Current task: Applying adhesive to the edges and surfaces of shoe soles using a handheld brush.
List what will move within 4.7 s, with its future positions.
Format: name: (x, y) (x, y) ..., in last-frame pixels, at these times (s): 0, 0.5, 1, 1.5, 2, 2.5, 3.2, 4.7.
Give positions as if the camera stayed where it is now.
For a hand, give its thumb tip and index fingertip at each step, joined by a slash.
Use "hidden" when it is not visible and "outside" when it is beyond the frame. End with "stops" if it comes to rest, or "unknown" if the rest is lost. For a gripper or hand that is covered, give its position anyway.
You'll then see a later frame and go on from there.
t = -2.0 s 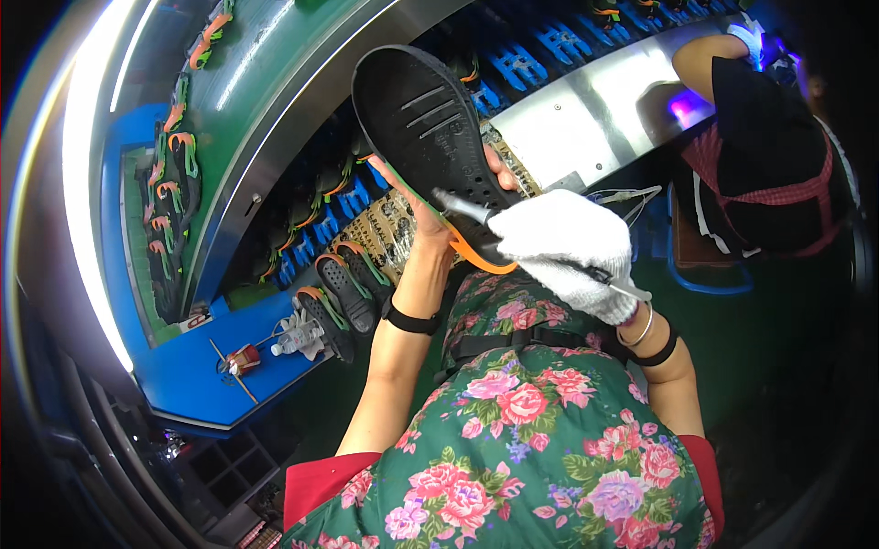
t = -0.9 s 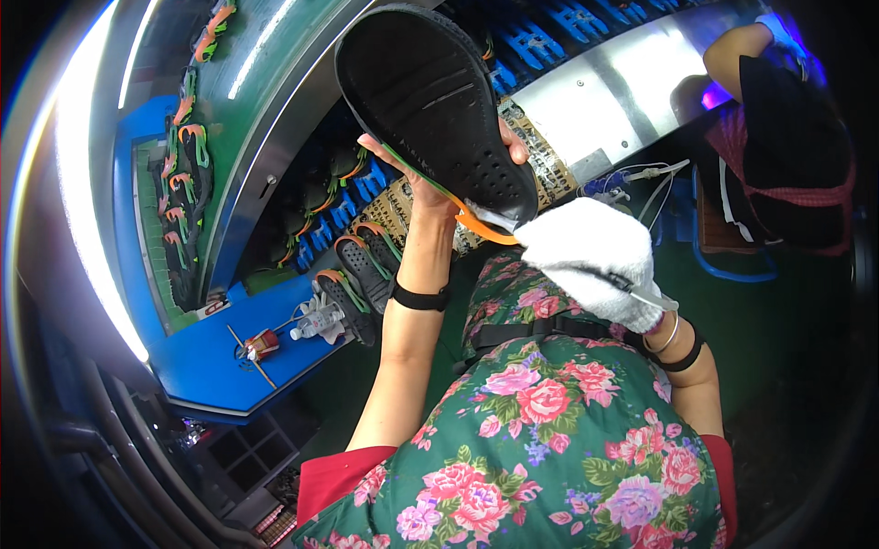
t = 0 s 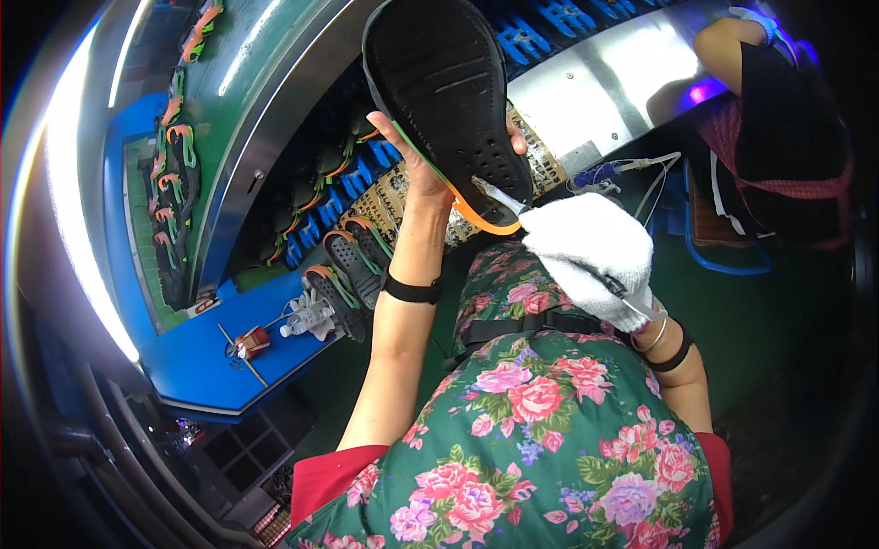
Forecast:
adhesive brush with feed tube: (516, 207) (509, 239) (507, 244) (563, 169) (553, 183) (525, 126) (478, 129) (516, 174)
black sole with orange-green trim: (448, 113) (533, 136) (542, 174) (519, 163) (497, 154) (510, 165) (497, 146) (451, 111)
left hand: (345, 130)/(487, 80) (439, 97)/(528, 110) (496, 136)/(508, 134) (491, 139)/(531, 142) (448, 152)/(498, 132) (456, 167)/(525, 147) (453, 166)/(522, 145) (403, 120)/(497, 69)
right hand: (546, 252)/(535, 241) (536, 278)/(520, 272) (539, 290)/(519, 289) (572, 192)/(568, 176) (563, 218)/(557, 197) (561, 184)/(543, 163) (530, 193)/(500, 174) (546, 230)/(532, 212)

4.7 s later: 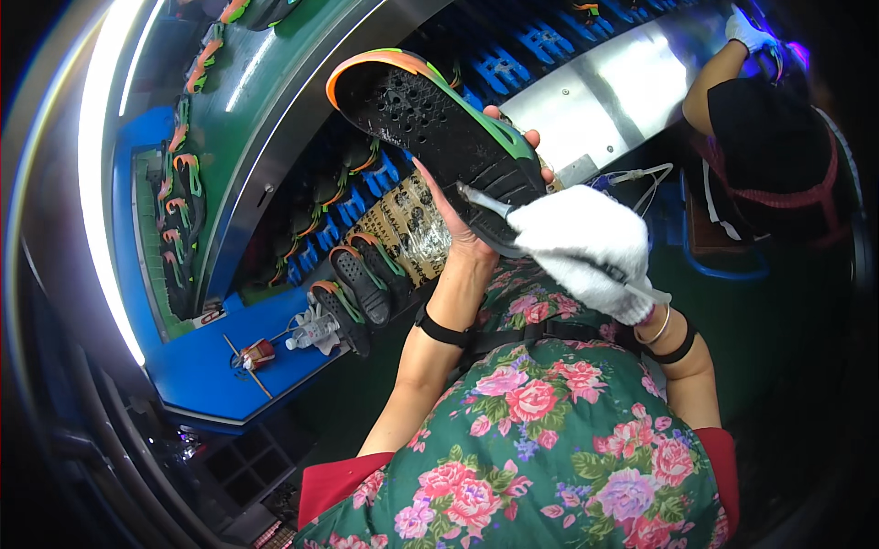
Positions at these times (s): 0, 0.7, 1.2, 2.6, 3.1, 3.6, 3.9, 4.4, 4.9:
adhesive brush with feed tube: (504, 210) (508, 244) (508, 264) outside outside (573, 115) (505, 184) (492, 200) (511, 190)
black sole with orange-green trim: (446, 148) (485, 147) (535, 158) (589, 188) (592, 185) (343, 203) (204, 167) hidden hidden
left hand: (402, 157)/(488, 107) (413, 155)/(513, 122) (460, 151)/(524, 145) (558, 169)/(602, 181) (551, 167)/(607, 183) (298, 252)/(380, 159) (192, 213)/(213, 149) (206, 173)/(234, 136) (277, 31)/(276, 34)
right hand: (532, 260)/(519, 245) (537, 287)/(516, 280) (534, 311)/(515, 303) (618, 76)/(599, 40) (623, 39)/(599, 3) (607, 153)/(598, 135) (530, 198)/(519, 186) (510, 210)/(500, 196) (529, 203)/(521, 187)

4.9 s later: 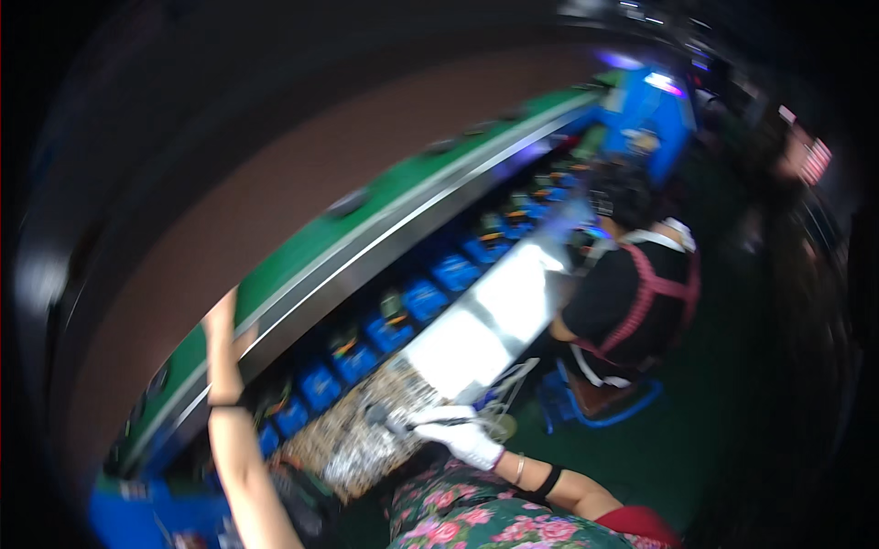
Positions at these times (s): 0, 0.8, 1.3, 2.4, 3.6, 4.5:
adhesive brush with feed tube: (409, 425) (430, 411) (427, 406) (396, 378) (410, 427) (425, 447)
black sole with orange-green trim: hidden (404, 458) (426, 441) (412, 410) (394, 411) (377, 405)
left hand: (239, 277)/(237, 277) (349, 406)/(366, 399) (368, 432)/(435, 413) (361, 423)/(403, 386) (355, 423)/(395, 391) (325, 421)/(410, 399)
right hand: (423, 433)/(416, 423) (450, 418)/(435, 398) (450, 410)/(437, 394) (431, 422)/(413, 399) (444, 442)/(428, 430) (455, 468)/(442, 462)

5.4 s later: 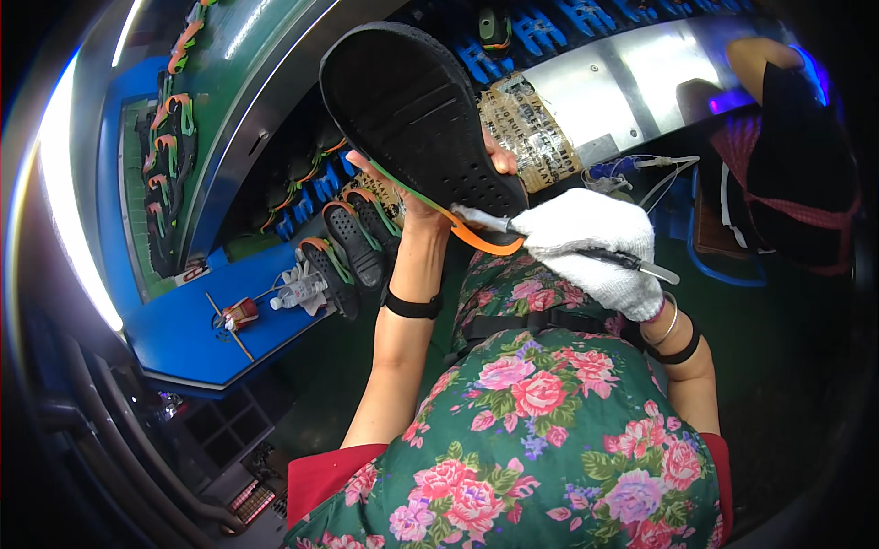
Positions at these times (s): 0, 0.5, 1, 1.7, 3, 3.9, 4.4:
adhesive brush with feed tube: (505, 225) (510, 228) (511, 219) (511, 230) (547, 146) (558, 85) (525, 85)
black sole with orange-green trim: (423, 135) (432, 119) (450, 110) (479, 112) (522, 161) (535, 136) (530, 138)
left hand: (338, 173)/(475, 141) (337, 164)/(481, 123) (345, 142)/(480, 84) (362, 118)/(510, 95) (489, 138)/(529, 135) (471, 142)/(547, 124) (487, 147)/(546, 134)
right hand: (543, 256)/(532, 241) (550, 256)/(538, 241) (550, 256)/(544, 243) (555, 252)/(544, 240) (576, 169)/(567, 151) (597, 149)/(580, 117) (569, 156)/(540, 120)

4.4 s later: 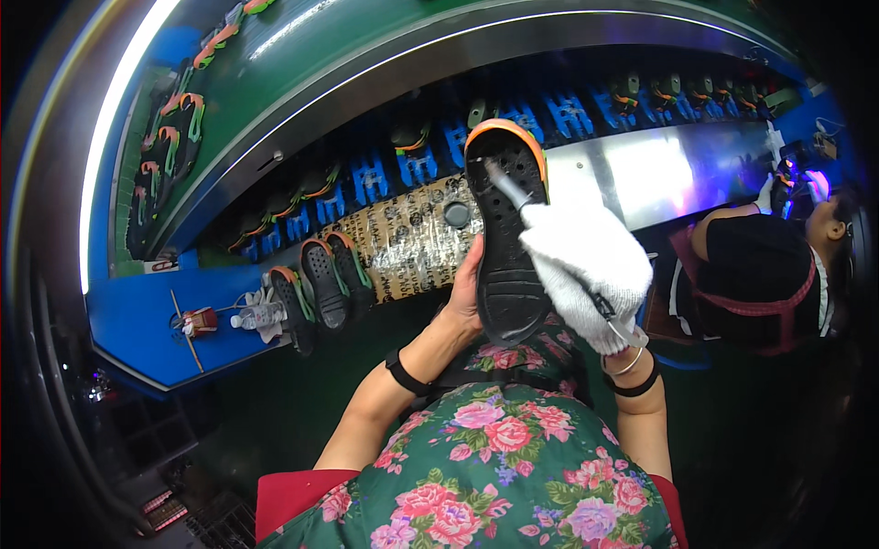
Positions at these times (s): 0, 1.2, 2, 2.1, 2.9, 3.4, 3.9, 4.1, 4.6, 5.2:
adhesive brush with feed tube: (523, 200) (458, 273) (486, 266) (481, 279) (492, 282) (488, 281) (514, 229) (544, 216) (509, 260) (540, 253)
black sole with orange-green trim: (508, 231) (434, 184) (442, 184) (452, 179) (538, 203) (498, 181) (430, 201) (281, 171) (199, 119) (199, 119)
black sole with orange-green trim: outside outside outside outside outside outside outside outside outside (367, 31)
left hand: (470, 232)/(522, 229) (399, 191)/(483, 162) (389, 193)/(490, 166) (390, 189)/(489, 166) (452, 185)/(518, 193) (435, 177)/(511, 170) (373, 217)/(444, 189) (218, 226)/(295, 144) (218, 121)/(250, 98) (316, 69)/(294, 68)
right hand: (542, 262)/(529, 233) (491, 300)/(482, 290) (505, 313)/(496, 299) (502, 320)/(488, 310) (511, 331)/(492, 316) (518, 299)/(512, 290) (550, 239)/(547, 222) (567, 229)/(568, 213) (516, 265)/(512, 249) (547, 255)/(546, 243)

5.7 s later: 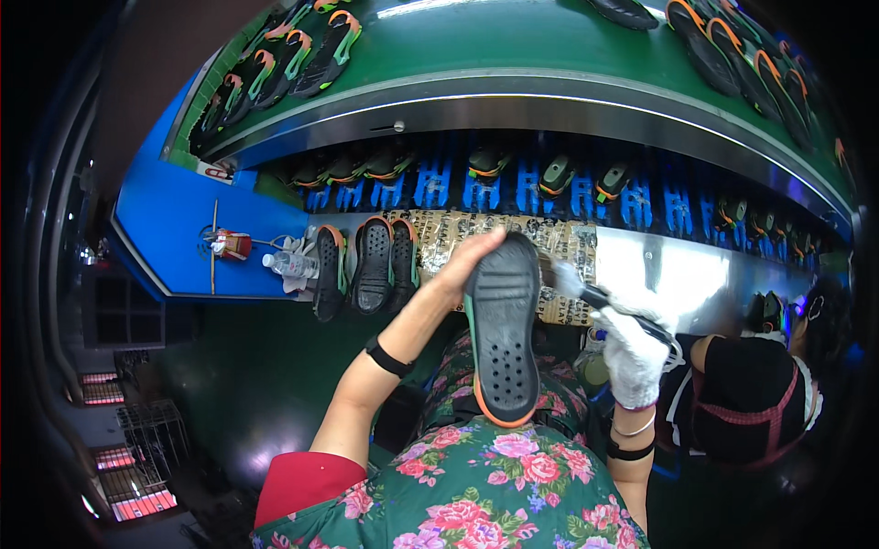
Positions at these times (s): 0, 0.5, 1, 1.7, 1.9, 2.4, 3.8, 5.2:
adhesive brush with feed tube: (591, 294) (587, 285) (611, 226) (599, 242) (569, 265) (596, 264) (581, 316) (582, 346)
black sole with orange-green trim: (504, 327) (559, 328) (580, 288) (575, 271) (571, 256) (566, 255) (607, 225) (625, 253)
left hand: (495, 226)/(516, 246) (512, 280)/(586, 323) (506, 251)/(585, 257) (501, 238)/(570, 241) (505, 240)/(566, 242) (504, 221)/(566, 236) (478, 202)/(588, 229) (512, 181)/(620, 218)
right hand: (601, 323)/(611, 307) (601, 309)/(607, 291) (604, 303)/(610, 272) (590, 307)/(593, 281) (578, 321)/(577, 299) (590, 318)/(588, 298) (593, 352)/(593, 342) (593, 362)/(598, 355)

